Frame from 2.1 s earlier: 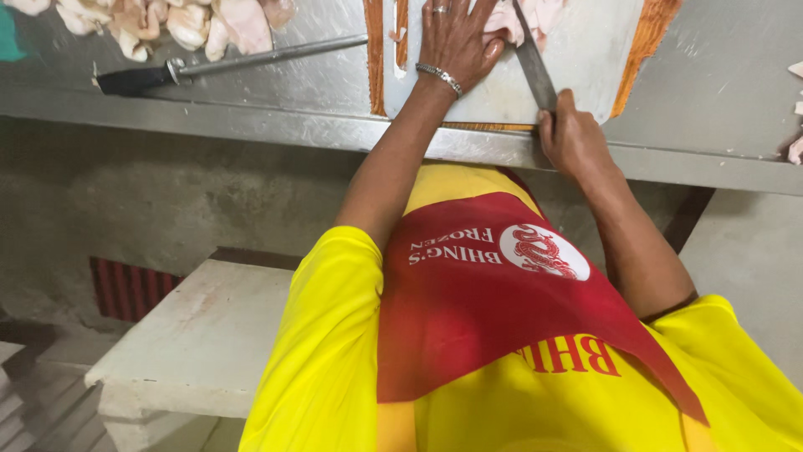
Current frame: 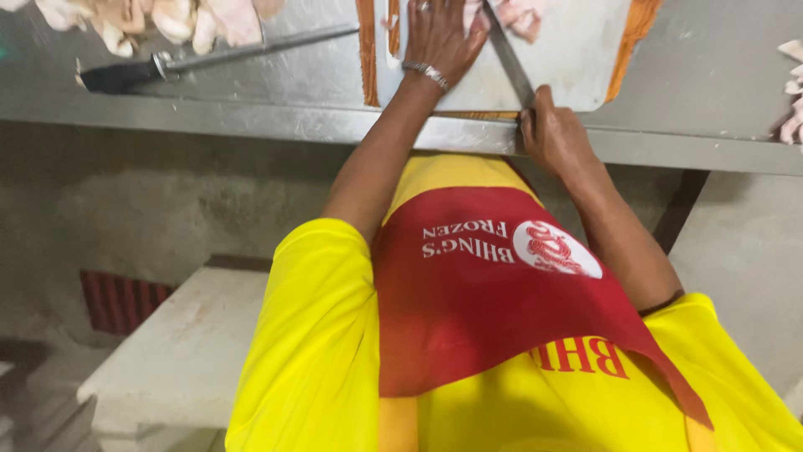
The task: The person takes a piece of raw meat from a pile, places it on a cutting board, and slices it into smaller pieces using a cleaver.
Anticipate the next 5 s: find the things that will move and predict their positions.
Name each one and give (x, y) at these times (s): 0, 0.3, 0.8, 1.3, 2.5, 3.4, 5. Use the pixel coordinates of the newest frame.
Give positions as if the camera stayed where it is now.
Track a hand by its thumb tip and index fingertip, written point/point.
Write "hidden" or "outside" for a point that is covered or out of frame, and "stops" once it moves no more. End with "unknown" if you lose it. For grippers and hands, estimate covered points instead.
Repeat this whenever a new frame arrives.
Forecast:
steel cleaver: (509, 60) (529, 27) (487, 56) (449, 22) outside outside outside
pink raw meat piece: (504, 16) (462, 18) (479, 7) (470, 14) hidden hidden hidden
left hand: (473, 26)/outside (434, 41)/(394, 3) (450, 39)/outside (439, 47)/(424, 3) (176, 82)/(89, 75) unknown
right hand: (527, 113)/(542, 104) (520, 78)/(531, 68) (519, 120)/(533, 100) (461, 56)/(475, 39) outside/(521, 22) (470, 26)/(466, 58) (460, 30)/(459, 63)

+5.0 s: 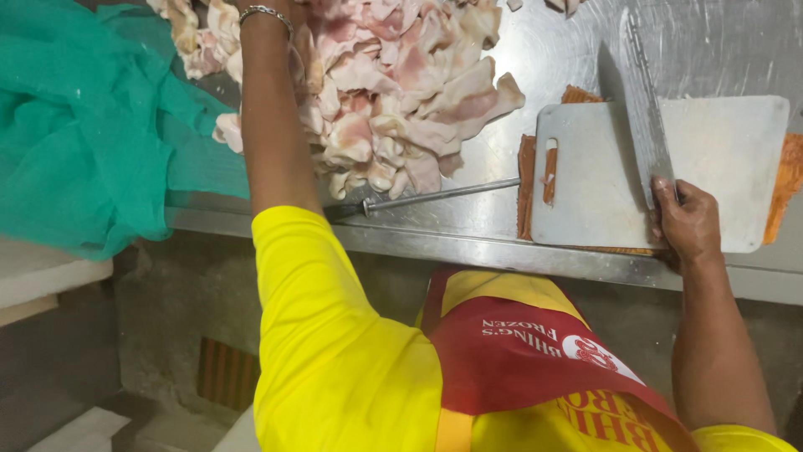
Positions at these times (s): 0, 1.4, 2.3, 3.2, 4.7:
steel cleaver: (645, 119) (679, 152) (714, 196) (577, 157) (593, 188)
pink raw meat piece: hidden (571, 100) (530, 163) (566, 156) (563, 143)
left hand: (329, 39)/(309, 5) (541, 71)/(537, 73) (519, 204)/(495, 123) (565, 193)/(530, 138) (558, 189)/(519, 133)
right hand: (657, 181)/(652, 204) (669, 177)/(661, 201) (707, 248)/(714, 270) (617, 204)/(619, 188) (635, 250)/(646, 233)

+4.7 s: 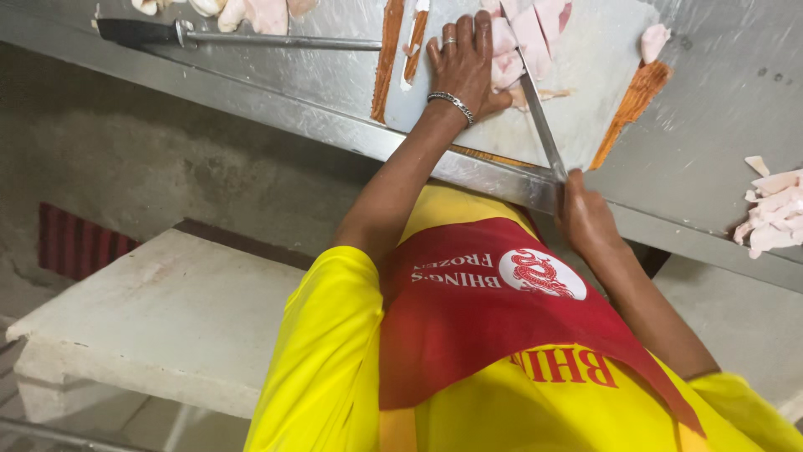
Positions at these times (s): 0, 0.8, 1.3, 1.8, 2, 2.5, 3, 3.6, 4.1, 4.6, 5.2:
steel cleaver: (537, 110) (512, 63) (518, 101) (504, 62) (510, 63) (507, 57) (481, 75) (499, 114) (500, 110) (496, 65) (483, 54)
pink raw meat piece: (524, 43) (504, 60) (510, 69) (501, 59) (504, 58) (497, 62) (485, 72) (500, 72) (500, 71) (494, 67) (494, 67)
left hand: (502, 103)/(479, 13) (489, 107)/(456, 28) (486, 100)/(460, 29) (487, 95)/(465, 29) (488, 94)/(466, 28) (487, 89)/(462, 36) (477, 101)/(432, 48) (484, 95)/(453, 45) (488, 91)/(457, 45) (477, 87)/(455, 44) (488, 107)/(451, 58)
right hand: (555, 187)/(570, 172) (526, 119)/(544, 99) (546, 177)/(561, 168) (513, 102)/(529, 78) (520, 117)/(535, 84) (515, 91)/(529, 59) (506, 117)/(511, 103) (528, 174)/(539, 156) (519, 165)/(531, 146) (505, 97)/(515, 65) (513, 99)/(520, 76)

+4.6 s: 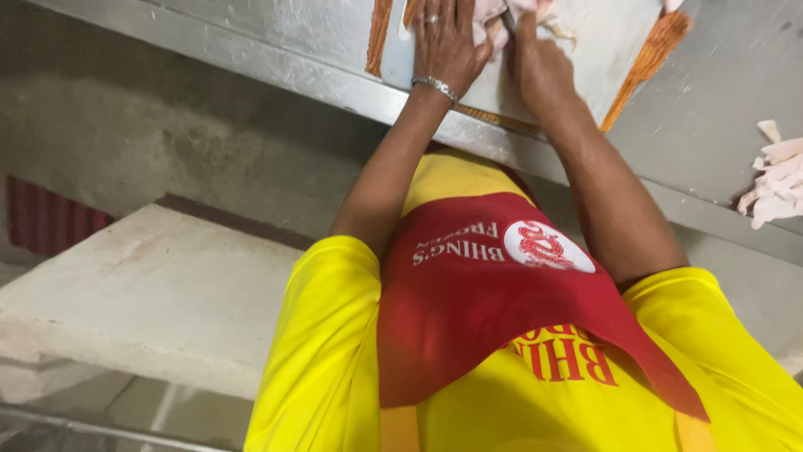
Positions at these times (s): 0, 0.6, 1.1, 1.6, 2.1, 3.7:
steel cleaver: (509, 18) (495, 6) (517, 55) (490, 88) hidden outside
pink raw meat piece: (509, 18) (510, 17) (506, 14) outside hidden hidden
left hand: (488, 43)/outside (500, 65)/(462, 8) (490, 40)/outside (430, 84)/(402, 65) (423, 94)/(421, 86) unknown
right hand: (518, 54)/(530, 18) (525, 57)/(533, 32) (542, 113)/(554, 91) (555, 119)/(567, 122) outside (502, 99)/(512, 109)

